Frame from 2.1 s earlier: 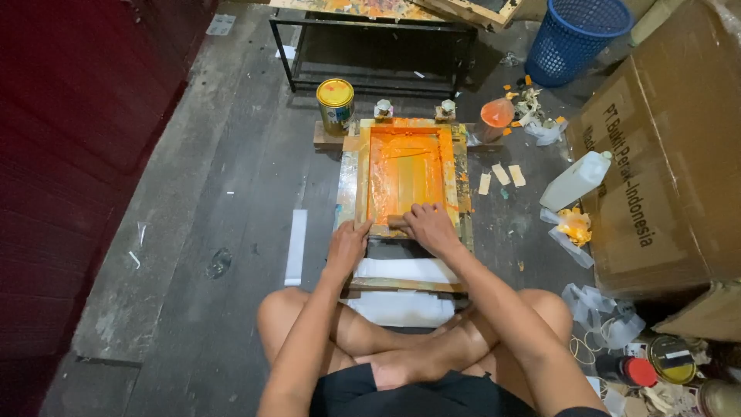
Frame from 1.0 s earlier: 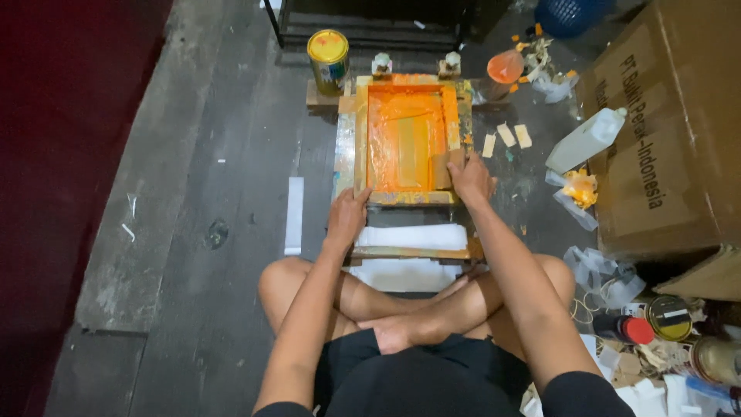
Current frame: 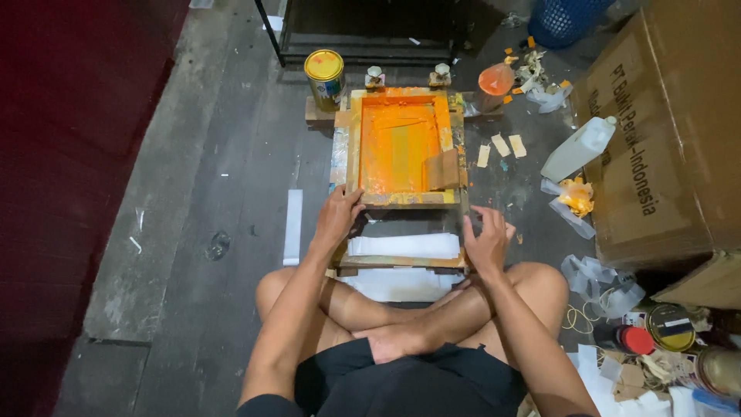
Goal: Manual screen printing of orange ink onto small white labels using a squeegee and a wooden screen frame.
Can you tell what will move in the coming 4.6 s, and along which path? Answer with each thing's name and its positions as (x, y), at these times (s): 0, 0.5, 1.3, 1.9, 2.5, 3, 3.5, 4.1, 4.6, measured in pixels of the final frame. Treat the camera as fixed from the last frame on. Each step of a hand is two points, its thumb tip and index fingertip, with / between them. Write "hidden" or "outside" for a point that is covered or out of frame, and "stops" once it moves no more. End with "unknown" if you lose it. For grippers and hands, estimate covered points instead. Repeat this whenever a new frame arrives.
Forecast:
wooden screen frame with orange ink: (401, 148) (411, 128) (406, 116) (406, 116) (402, 133) (398, 149) (397, 141) stops
white label strip: hidden (406, 190) (402, 172) (402, 171) (406, 249) (425, 281) (329, 241) (264, 219) (277, 211)
left hand: (365, 209)/(363, 193) (363, 169)/(361, 154) (360, 143)/(360, 132) (363, 141)/(362, 129) (364, 180)/(361, 165) (359, 209)/(359, 192) (303, 223)/(333, 224) (262, 246)/(265, 244) (278, 243)/(274, 241)
right hand: (465, 218)/(472, 208) (440, 228)/(443, 220) (401, 211)/(401, 187) (406, 194)/(404, 193) (414, 263)/(412, 249) (422, 285)/(417, 269) (332, 238)/(327, 232) (254, 187)/(257, 188) (274, 175)/(276, 178)

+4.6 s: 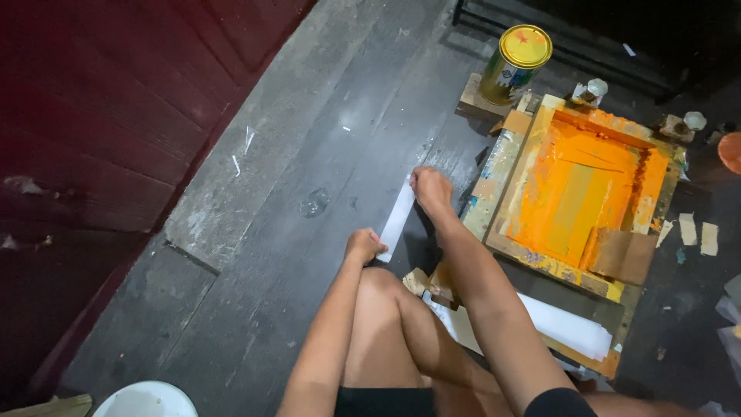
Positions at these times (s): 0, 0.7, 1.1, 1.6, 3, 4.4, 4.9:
wooden screen frame with orange ink: (581, 195) (581, 195) (581, 195) (581, 195) (581, 195) (571, 212) (605, 196)
white label strip: (397, 218) (399, 222) (409, 234) (460, 295) stops
white label strip: hidden hidden hidden (515, 327) (534, 339) (581, 330) (597, 380)
left hand: (382, 250)/(379, 246) (387, 255)/(375, 250) (383, 258)/(370, 258) (436, 298)/(428, 301) (482, 324)/(489, 309) (515, 277)/(521, 261) (558, 249)/(557, 233)
right hand: (414, 180)/(416, 185) (415, 185)/(418, 170) (449, 214)/(454, 200) (534, 352)/(539, 319) (544, 353)/(546, 336) (588, 327)/(594, 320) (602, 381)/(601, 362)

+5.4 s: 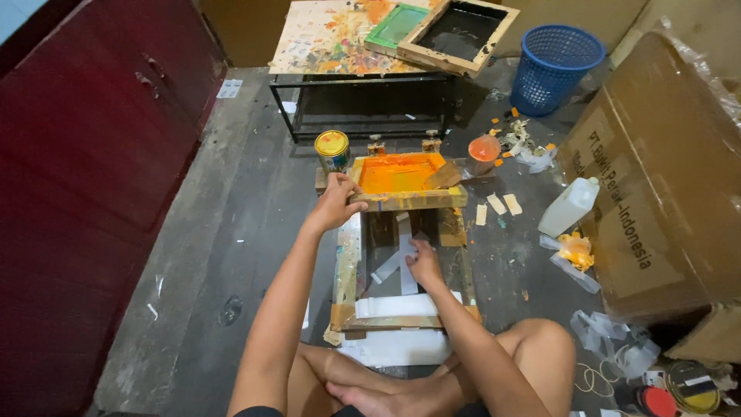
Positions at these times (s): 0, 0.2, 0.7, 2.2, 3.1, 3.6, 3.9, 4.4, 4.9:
wooden screen frame with orange ink: (404, 180) (406, 181) (404, 179) (404, 182) (400, 207) (401, 217) stops
small wooden squeegee: (442, 177) (442, 177) (442, 177) (442, 177) (442, 177) (442, 177) (434, 235) (422, 239) (403, 264)
white label strip: (406, 254) (407, 245) (403, 244) (401, 234) (399, 262) hidden hidden hidden hidden
left hand: (367, 208)/(359, 194) (367, 208)/(360, 195) (365, 207)/(359, 194) (365, 209)/(360, 198) (367, 255)/(361, 241) (368, 278)/(364, 265) (368, 266)/(367, 266) (366, 279)/(367, 287) (389, 282)/(380, 254)
right hand: (408, 258)/(409, 241) (404, 249)/(409, 234) (422, 275)/(408, 267) (411, 260)/(397, 255) (426, 306)/(419, 291) (440, 288)/(441, 273) (435, 248)/(456, 234) (424, 251)/(436, 240) (417, 264)/(413, 259)

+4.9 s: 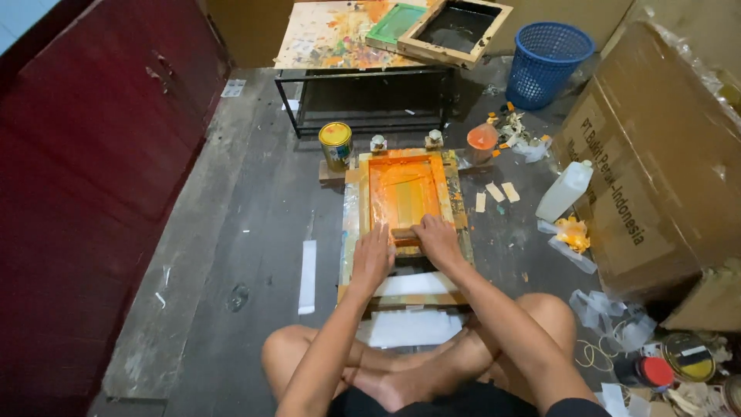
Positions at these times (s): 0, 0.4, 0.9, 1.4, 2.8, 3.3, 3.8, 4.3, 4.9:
small wooden squeegee: (406, 234) (406, 124) (395, 63) (390, 78) (412, 242) (418, 235) (412, 230) (411, 212) (408, 136)
left hand: (393, 253)/(385, 226) (395, 206)/(396, 198) (389, 170)/(391, 166) (391, 178)/(391, 178) (392, 242)/(394, 241) (394, 237)/(397, 239) (396, 235)/(398, 240) (397, 234)/(398, 238) (393, 217)/(396, 215)
right hand: (419, 236)/(416, 231) (408, 198)/(403, 192) (397, 164)/(393, 161) (396, 171)/(396, 174) (411, 236)/(404, 240) (411, 236)/(404, 236) (414, 237)/(407, 235) (414, 236)/(407, 234) (414, 218)/(402, 213)

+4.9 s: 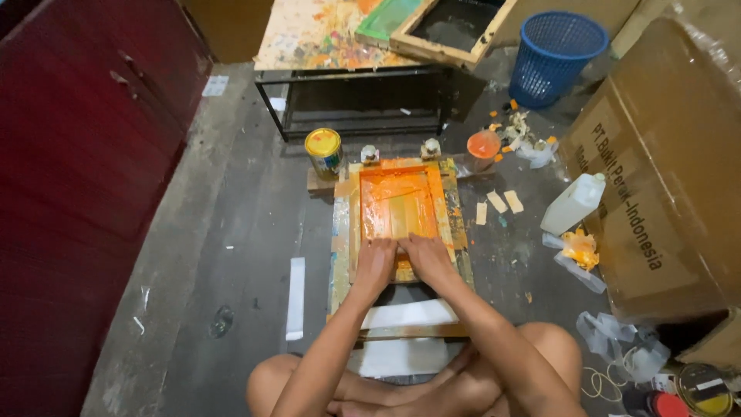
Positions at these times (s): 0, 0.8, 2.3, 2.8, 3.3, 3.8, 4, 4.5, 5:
small wooden squeegee: (401, 246) (393, 201) (409, 279) stops
left hand: (392, 252)/(395, 250) (386, 201)/(388, 199) (399, 279)/(403, 282) (399, 282)/(403, 282) (399, 283)/(403, 283) (398, 281)/(402, 282) stops
right hand: (414, 253)/(401, 248) (400, 205)/(389, 195) (419, 283)/(408, 282) stops

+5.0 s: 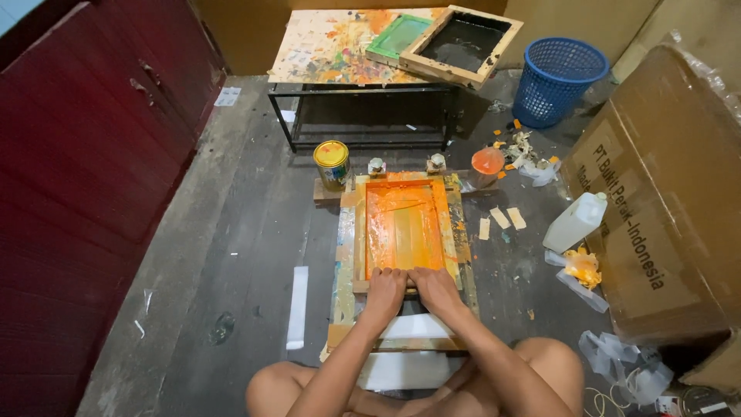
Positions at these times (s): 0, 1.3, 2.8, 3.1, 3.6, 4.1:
small wooden squeegee: (409, 278) (398, 209) (409, 288) stops
left hand: (400, 280)/(405, 276) (391, 212)/(396, 201) (402, 287)/(405, 291) (400, 285)/(404, 290) (400, 288)/(400, 289) (400, 289)/(398, 292)
right hand: (421, 282)/(411, 283) (409, 216)/(398, 204) (421, 296)/(411, 293) (423, 290)/(415, 294) (416, 287)/(418, 290) (420, 289)/(420, 289)

